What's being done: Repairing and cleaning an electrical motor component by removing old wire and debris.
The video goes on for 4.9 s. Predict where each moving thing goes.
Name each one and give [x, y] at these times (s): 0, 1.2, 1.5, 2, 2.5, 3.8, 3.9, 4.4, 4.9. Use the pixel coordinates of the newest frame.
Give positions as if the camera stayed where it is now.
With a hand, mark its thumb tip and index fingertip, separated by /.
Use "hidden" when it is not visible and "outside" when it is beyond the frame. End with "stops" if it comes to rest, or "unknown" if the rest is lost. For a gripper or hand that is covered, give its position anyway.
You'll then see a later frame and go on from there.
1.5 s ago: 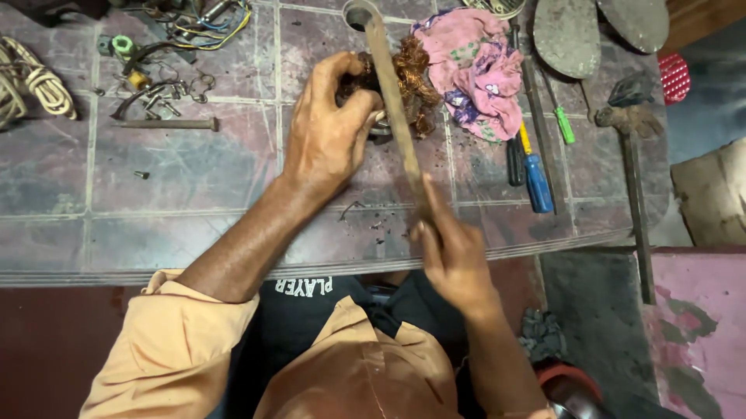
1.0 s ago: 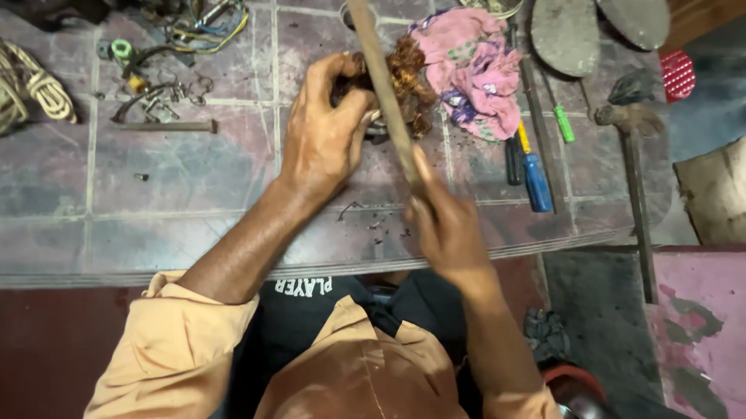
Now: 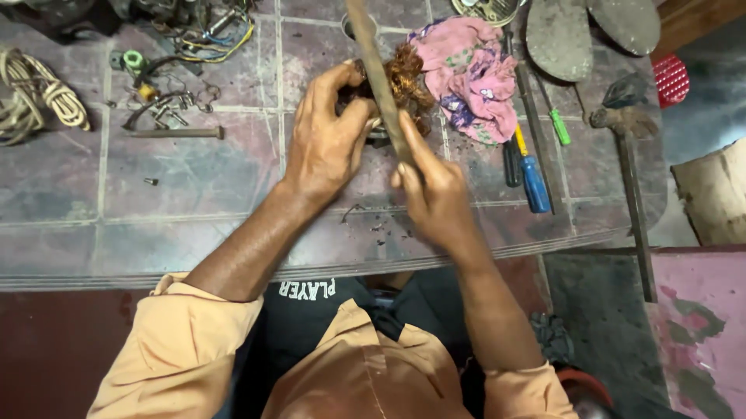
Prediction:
long rusty saw blade: [379, 81] [376, 73] [403, 147] [392, 118] [379, 86] [480, 68] [470, 68] [443, 64] [442, 71]
motor stator with copper windings: [385, 95] [385, 96] [382, 97] [384, 97] [384, 98] [401, 112] [403, 112] [396, 116] [396, 111]
left hand: [372, 118]/[368, 107] [371, 119]/[369, 107] [367, 117]/[368, 106] [370, 120]/[371, 110] [373, 123]/[370, 111] [389, 139]/[389, 126] [390, 144]/[393, 125] [383, 153]/[387, 146] [404, 165]/[399, 135]
right hand: [407, 174]/[409, 119] [402, 167]/[405, 113] [425, 228]/[425, 178] [417, 208]/[418, 157] [404, 182]/[407, 130] [449, 146]/[454, 129] [431, 129]/[445, 114] [411, 128]/[428, 105] [409, 128]/[428, 110]

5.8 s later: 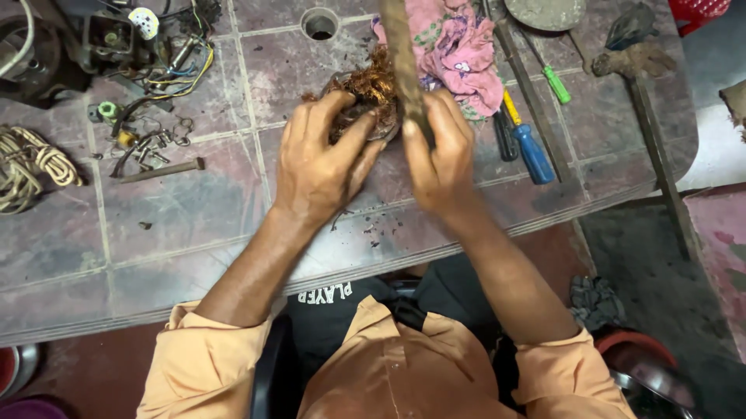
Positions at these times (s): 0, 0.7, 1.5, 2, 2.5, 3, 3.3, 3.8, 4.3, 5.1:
long rusty saw blade: [401, 49] [361, 86] [361, 95] [358, 87] [372, 122] [375, 140] [363, 115] [349, 69] [394, 128] [393, 127]
motor stator with copper windings: [361, 102] [376, 106] [373, 107] [377, 109] [375, 109] [376, 108] [378, 111] [378, 112] [383, 118] [387, 116]
left hand: [382, 150]/[366, 119] [358, 147]/[355, 134] [358, 140]/[354, 130] [365, 146]/[361, 137] [363, 149]/[358, 138] [362, 147]/[356, 135] [364, 146]/[354, 132] [365, 150]/[358, 135] [364, 157]/[358, 144] [369, 155]/[365, 138]
right hand: [400, 126]/[407, 114] [398, 175]/[394, 150] [398, 202]/[396, 152] [400, 192]/[391, 141] [408, 221]/[402, 175] [411, 242]/[405, 198] [403, 233]/[394, 187] [394, 191]/[387, 146] [415, 231]/[423, 186] [422, 229]/[426, 187]

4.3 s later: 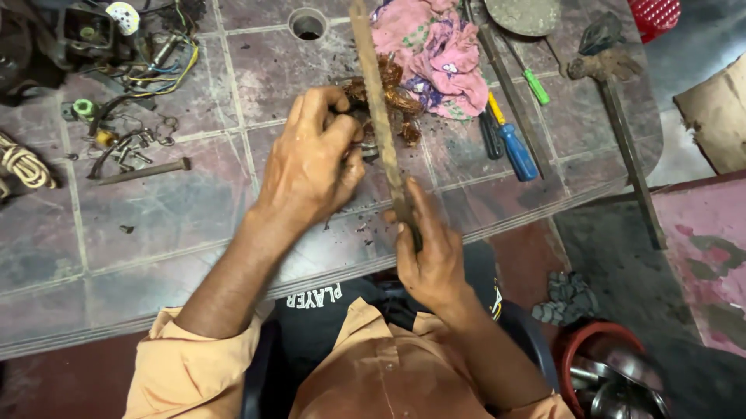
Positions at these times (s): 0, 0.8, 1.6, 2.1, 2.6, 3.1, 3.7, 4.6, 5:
long rusty saw blade: [381, 120] [380, 120] [398, 106] [397, 126] [400, 150] [385, 113] [380, 94] [380, 88] [384, 101]
motor stator with copper windings: [371, 109] [375, 108] [384, 102] [396, 93] [391, 95] [390, 97] [394, 102] stops
left hand: [353, 149]/[347, 135] [358, 146]/[354, 129] [370, 138]/[364, 120] [381, 138]/[376, 122] [378, 139]/[374, 119] [380, 138]/[375, 118] [384, 145]/[378, 124] [383, 146]/[373, 123] [380, 144]/[369, 126]
right hand: [405, 222]/[412, 176] [411, 220]/[414, 177] [425, 212]/[425, 167] [432, 233]/[433, 194] [432, 254]/[430, 216] [427, 222]/[423, 182] [425, 207]/[418, 169] [413, 211]/[413, 171] [414, 213]/[417, 174]

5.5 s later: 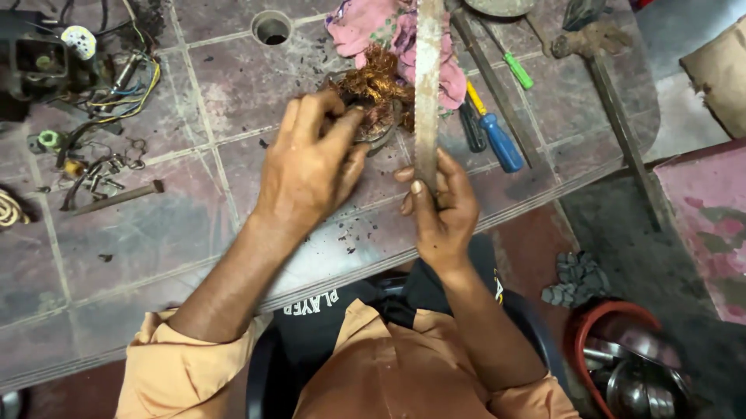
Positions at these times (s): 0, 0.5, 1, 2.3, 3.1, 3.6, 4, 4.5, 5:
long rusty saw blade: [427, 87] [406, 94] [396, 94] [362, 115] [376, 160] [371, 152] [372, 156] [377, 105] [421, 44]
motor stator with copper windings: [367, 102] [365, 101] [375, 107] [373, 107] [372, 110] [368, 111] [372, 117] [371, 122] [362, 107]
left hand: [356, 146]/[354, 120] [362, 153]/[352, 139] [363, 130]/[358, 121] [360, 145]/[342, 134] [357, 150]/[345, 134] [355, 150]/[340, 141] [354, 147]/[336, 136] [350, 149]/[341, 137] [349, 150]/[344, 140]
right hand: [416, 182]/[433, 145] [409, 187]/[421, 152] [410, 188]/[417, 153] [406, 234]/[404, 192] [410, 282]/[411, 239] [399, 265]/[401, 228] [405, 275]/[408, 238] [396, 203]/[412, 161] [422, 109]/[420, 91]

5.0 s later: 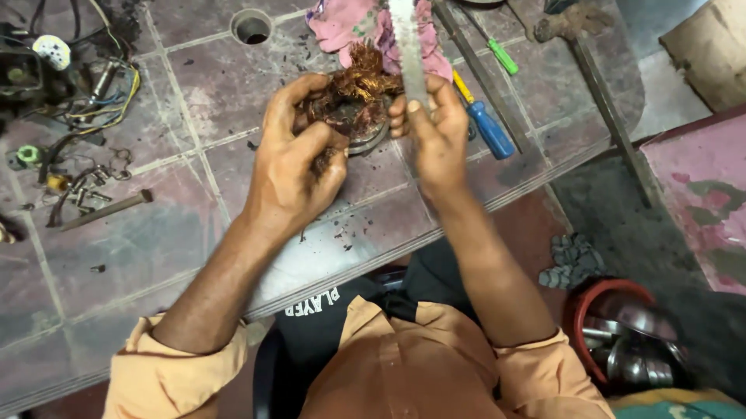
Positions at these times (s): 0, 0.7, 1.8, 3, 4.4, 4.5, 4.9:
long rusty saw blade: [407, 41] [417, 89] [376, 98] [345, 91] [480, 64] [471, 58] [470, 58]
motor stator with copper windings: [351, 107] [360, 109] [374, 113] [361, 106] stops
left hand: [340, 151]/[334, 141] [363, 156]/[350, 143] [360, 152]/[361, 137] [351, 152]/[346, 135] [362, 150]/[345, 143] [361, 148]/[343, 145] [355, 143]/[339, 139]
right hand: [411, 106]/[409, 88] [427, 175]/[430, 149] [416, 194]/[420, 170] [385, 217]/[389, 176] [529, 121]/[524, 98] [520, 120]/[516, 96] [367, 163]/[389, 43]

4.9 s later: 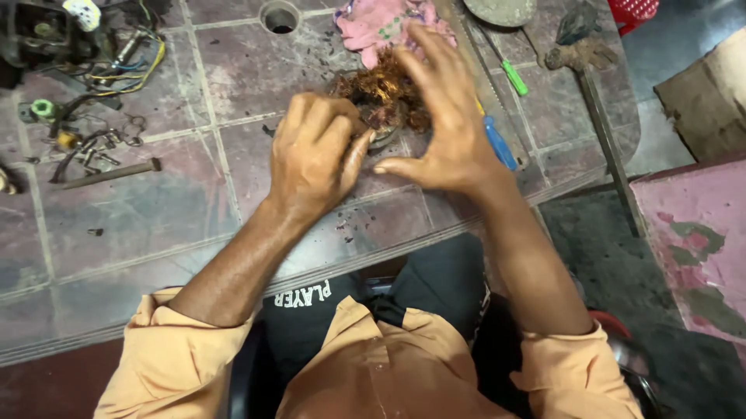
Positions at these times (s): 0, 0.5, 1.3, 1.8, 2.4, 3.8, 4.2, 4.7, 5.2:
motor stator with copper windings: [375, 102] [360, 88] [354, 96] [353, 94] [342, 94] [362, 96] stops
left hand: [366, 137]/[353, 131] [341, 113]/[333, 105] [296, 130]/[298, 98] [361, 142]/[319, 73] [347, 137]/[315, 45] [364, 138]/[360, 98] [357, 138]/[360, 101] [357, 138]/[357, 84] [357, 143]/[352, 88]
right hand: [376, 157]/[413, 45] [344, 132]/[359, 28] [349, 149]/[377, 43] [454, 60]/[452, 10] [362, 121]/[370, 58] [361, 112]/[367, 63] [387, 103]/[378, 60] [384, 115]/[370, 72] [360, 147]/[367, 99]

